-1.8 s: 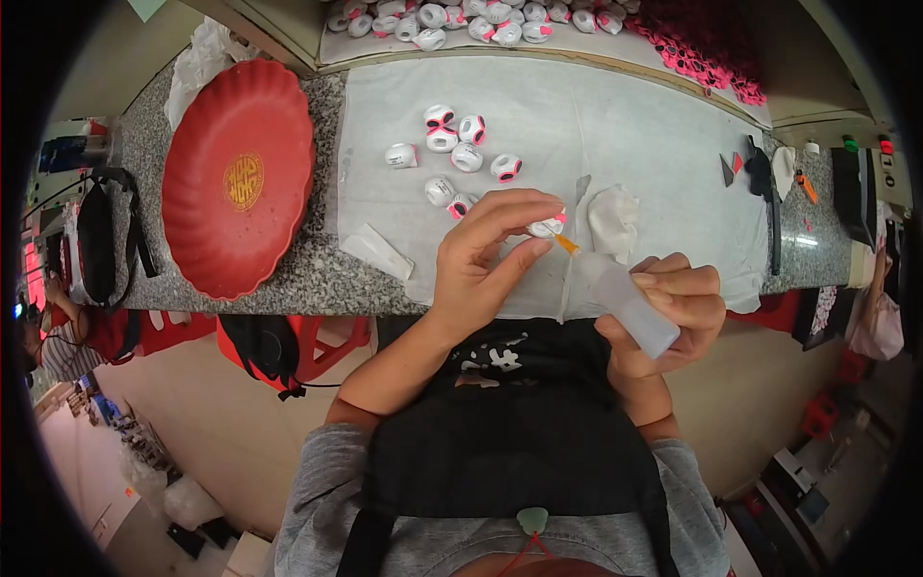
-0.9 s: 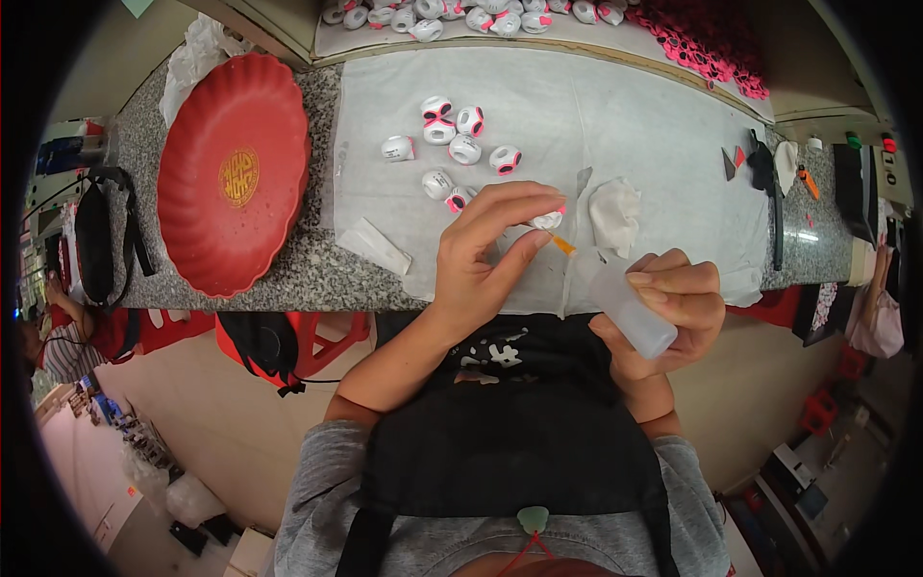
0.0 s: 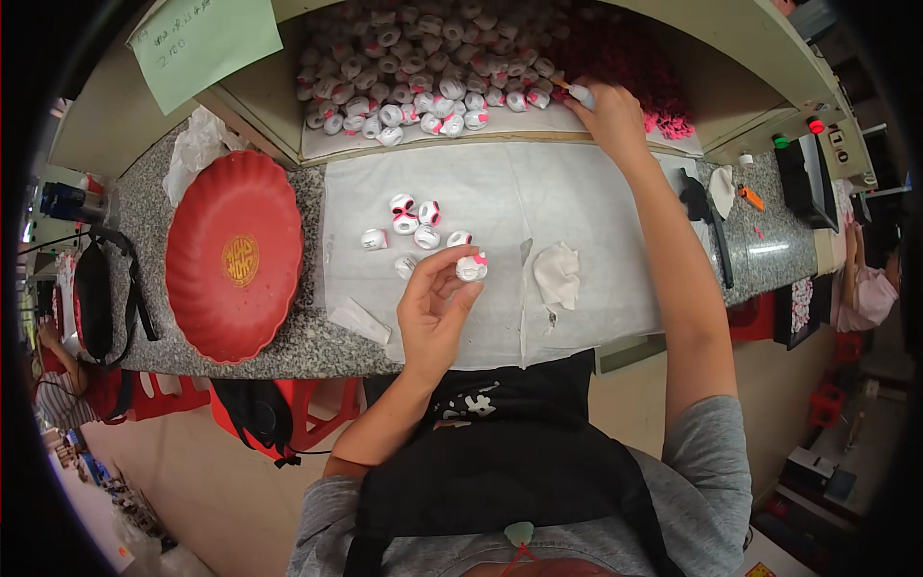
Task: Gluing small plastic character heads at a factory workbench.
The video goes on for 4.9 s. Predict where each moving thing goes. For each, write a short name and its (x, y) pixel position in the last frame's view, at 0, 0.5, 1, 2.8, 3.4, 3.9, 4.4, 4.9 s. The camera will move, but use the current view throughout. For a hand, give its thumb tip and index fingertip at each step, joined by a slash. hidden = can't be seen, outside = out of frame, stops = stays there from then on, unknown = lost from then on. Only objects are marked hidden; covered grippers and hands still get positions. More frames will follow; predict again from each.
translucent glue bottle with orange nozzle: (581, 95) (610, 96) (588, 285) (555, 301) (573, 328) (571, 320) (581, 302) (601, 297)
white plastic character head with pink bow: (472, 267) (475, 268) (483, 273) (501, 292) (519, 331) (520, 327) (480, 289) (445, 255)
tiny pink toy sunglasses: hidden (583, 95) (527, 286) (502, 303) hidden hidden hidden hidden
left hand: (478, 287)/(464, 250) (481, 287)/(467, 249) (487, 294)/(481, 259) (492, 309)/(495, 277) (522, 351)/(519, 324) (523, 344)/(520, 321) (469, 259)/(494, 220) (517, 107)/(525, 103)
right hand: (576, 100)/(585, 88) (585, 97)/(587, 86) (536, 291)/(544, 282) (508, 305)/(506, 276) (533, 344)/(531, 311) (536, 338)/(532, 310) (540, 310)/(547, 259) (586, 314)/(601, 257)

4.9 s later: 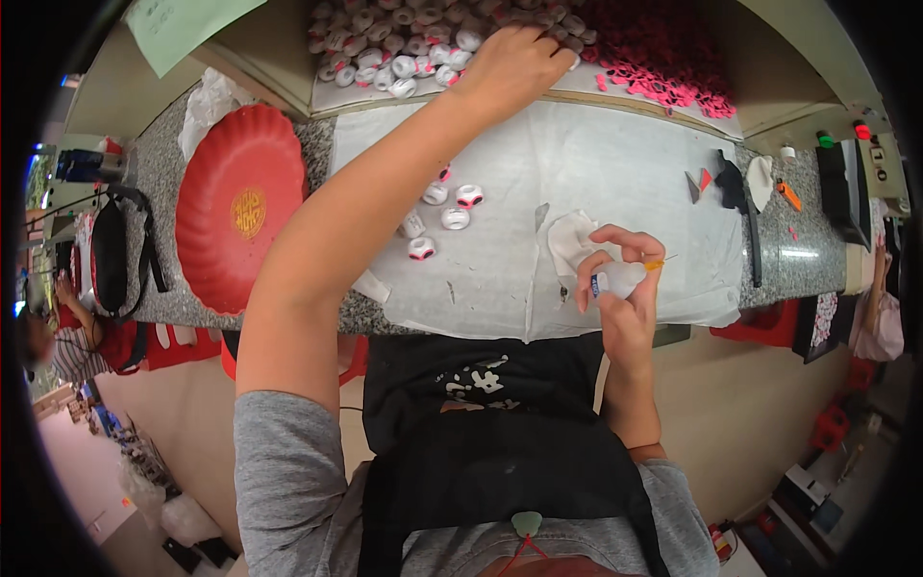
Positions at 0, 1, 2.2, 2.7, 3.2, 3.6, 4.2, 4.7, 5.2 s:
translucent glue bottle with orange nozzle: (620, 278) (612, 262) (583, 315) (579, 319) (579, 320) (583, 319) (580, 319) (573, 324) (654, 244)
white plastic character head with pink bow: hidden (576, 48) (504, 246) (504, 248) (505, 248) (504, 250) (507, 252) (508, 253) (495, 242)
left hand: (547, 68)/(556, 64) (551, 79)/(568, 72) (504, 270)/(500, 225) (503, 271)/(499, 225) (503, 271)/(499, 225) (505, 273)/(497, 228) (510, 275)/(506, 229) (514, 276)/(511, 233) (500, 268)/(491, 223)
right hand: (602, 295)/(624, 235) (605, 280)/(614, 237) (540, 340)/(611, 307) (537, 343)/(609, 313) (539, 346)/(611, 315) (544, 339)/(614, 314) (540, 341)/(610, 316) (532, 348)/(602, 318) (630, 250)/(673, 228)

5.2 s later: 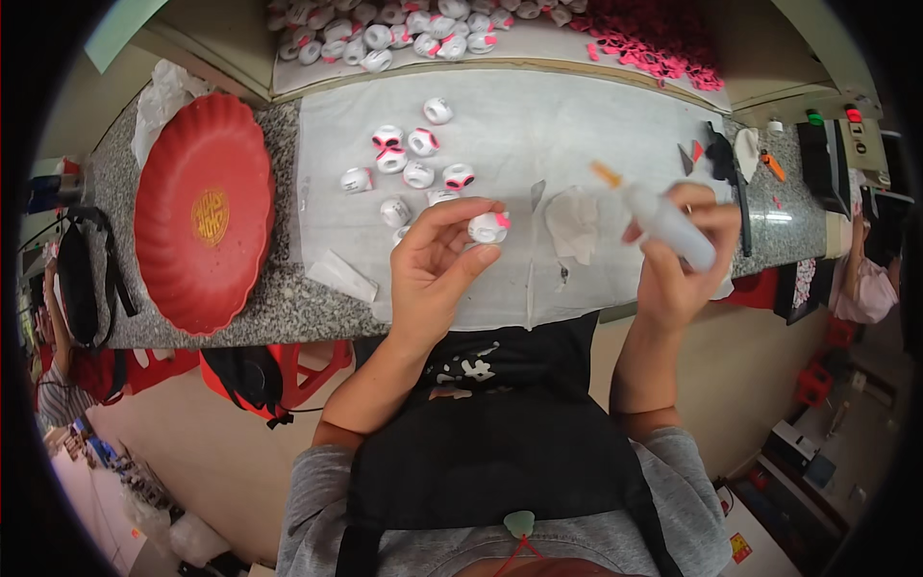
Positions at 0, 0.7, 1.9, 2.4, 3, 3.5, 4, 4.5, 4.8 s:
translucent glue bottle with orange nozzle: (665, 224) (651, 113) (566, 259) (570, 269) (576, 257) (574, 259) (577, 266) (597, 235) (605, 222)
white plastic character head with pink bow: (489, 226) (486, 224) (511, 263) (512, 273) (517, 260) (519, 259) (519, 274) (445, 129) hidden
tiny pink toy sunglasses: hidden (598, 101) (512, 273) (516, 282) (517, 269) (518, 269) (521, 282) hidden hidden
left hand: (496, 254)/(484, 205) (492, 249)/(476, 198) (499, 280)/(504, 240) (505, 290)/(507, 256) (507, 282)/(512, 244) (509, 278)/(510, 238) (517, 285)/(515, 250) (464, 176)/(459, 156) (465, 92)/(464, 77)
right hand: (641, 231)/(683, 207) (609, 113)/(615, 108) (513, 279)/(518, 241) (517, 290)/(531, 255) (529, 278)/(531, 242) (530, 272)/(531, 240) (534, 284)/(532, 251) (562, 235)/(562, 191) (587, 232)/(606, 190)

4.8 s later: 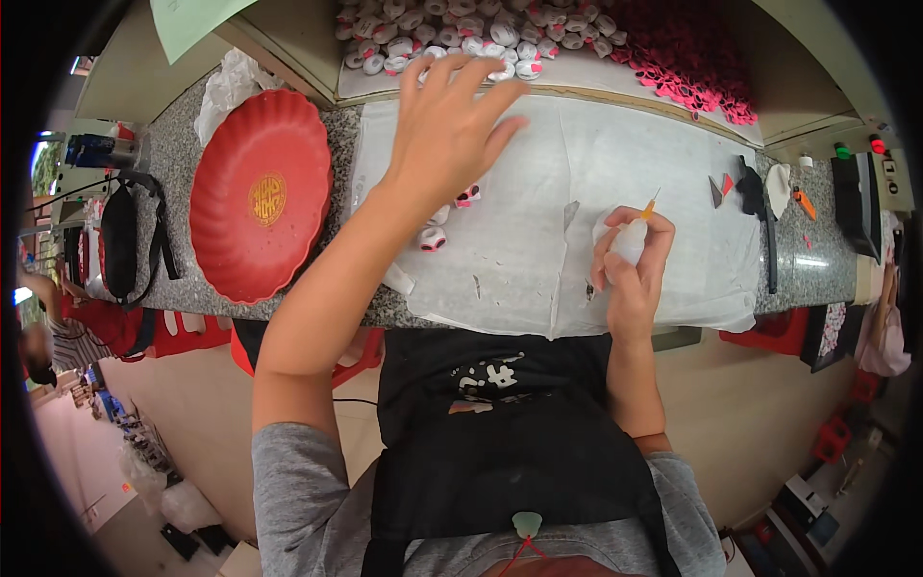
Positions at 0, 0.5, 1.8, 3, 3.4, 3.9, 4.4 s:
translucent glue bottle with orange nozzle: (627, 244) (661, 238) (609, 320) (606, 319) (604, 318) (672, 159) (658, 75)
white plastic character head with pink bow: hidden (531, 120) hidden (532, 242) (532, 238) (504, 223) hidden
crumpled white tissue: (604, 235) (628, 232) stops
left hand: (507, 114)/(506, 101) (530, 138)/(542, 107) unknown
right hand: (610, 251)/(631, 214) (655, 248)/(671, 207) (567, 339)/(638, 316) unknown

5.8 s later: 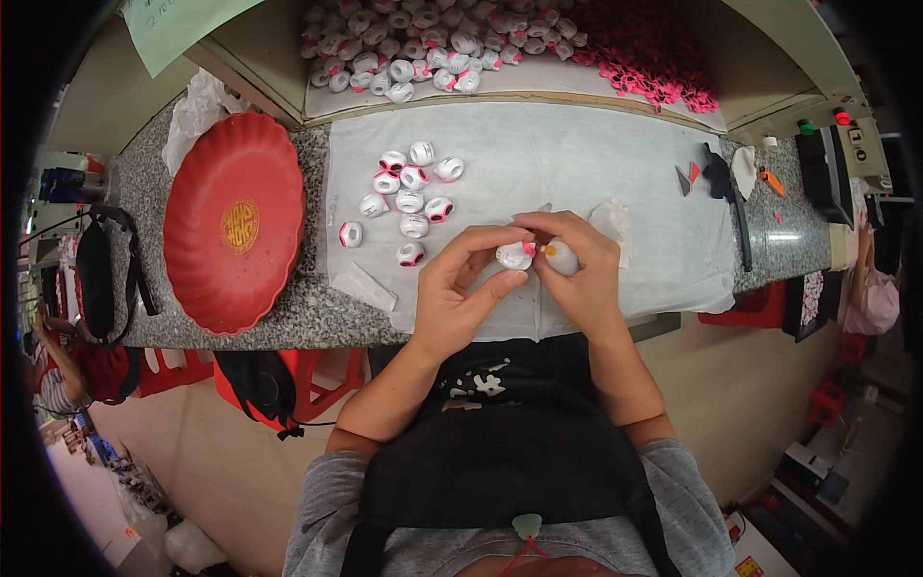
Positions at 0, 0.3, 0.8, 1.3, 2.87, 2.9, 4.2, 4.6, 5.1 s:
translucent glue bottle with orange nozzle: (560, 257) (607, 251) (583, 263) (567, 270) (577, 264) (577, 266) (615, 257) (619, 250) (638, 258)
white plastic character head with pink bow: (515, 255) (503, 237) (515, 246) (514, 254) (530, 270) (528, 273) (462, 220) (462, 220) hidden
white plastic character head with pink bow: hidden hidden hidden hidden hidden hidden hidden (527, 78) (491, 226)
tiny pink toy sunglasses: hidden (551, 241) (519, 258) (520, 266) (526, 283) (526, 284) hidden hidden hidden
left hand: (519, 279)/(515, 232) (511, 263)/(500, 214) (509, 265)/(508, 227) (507, 275)/(513, 237) (522, 280)/(528, 247) (521, 283)/(526, 250) (556, 52)/(584, 34) (540, 95)/(549, 69) (497, 244)/(489, 207)
right hand: (537, 239)/(529, 222) (558, 249)/(563, 239) (539, 265)/(544, 257) (526, 280)/(534, 245) (541, 284)/(537, 246) (539, 288)/(537, 249) (577, 253)/(581, 217) (596, 264)/(610, 219) (627, 272)/(641, 234)

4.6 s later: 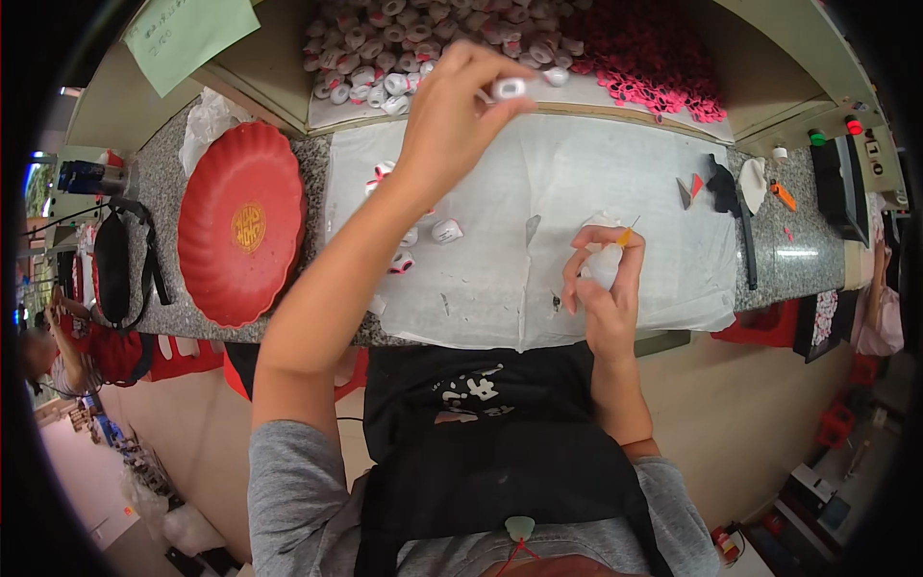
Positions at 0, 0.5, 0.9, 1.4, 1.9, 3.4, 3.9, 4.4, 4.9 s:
translucent glue bottle with orange nozzle: (603, 263) (614, 272) (559, 327) (551, 330) (557, 331) (556, 323) (648, 95) (631, 67) (604, 215)
white plastic character head with pink bow: (508, 89) (470, 238) (473, 244) (479, 248) (477, 248) (483, 248) (458, 234) (462, 235) (469, 238)
left hand: (522, 106)/(530, 80) (476, 256)/(469, 219) (474, 266)/(466, 221) (480, 271)/(471, 226) (477, 271)/(469, 226) (485, 272)/(479, 229) (467, 259)/(450, 218) (470, 257)/(454, 217) (475, 261)/(461, 219)
right hand: (578, 276)/(595, 230) (600, 287)/(619, 247) (523, 347)/(588, 316) (512, 349)/(575, 321) (521, 345)/(579, 323) (529, 333)/(585, 312) (627, 99)/(636, 78) (619, 76)/(635, 70) (563, 210)/(566, 196)

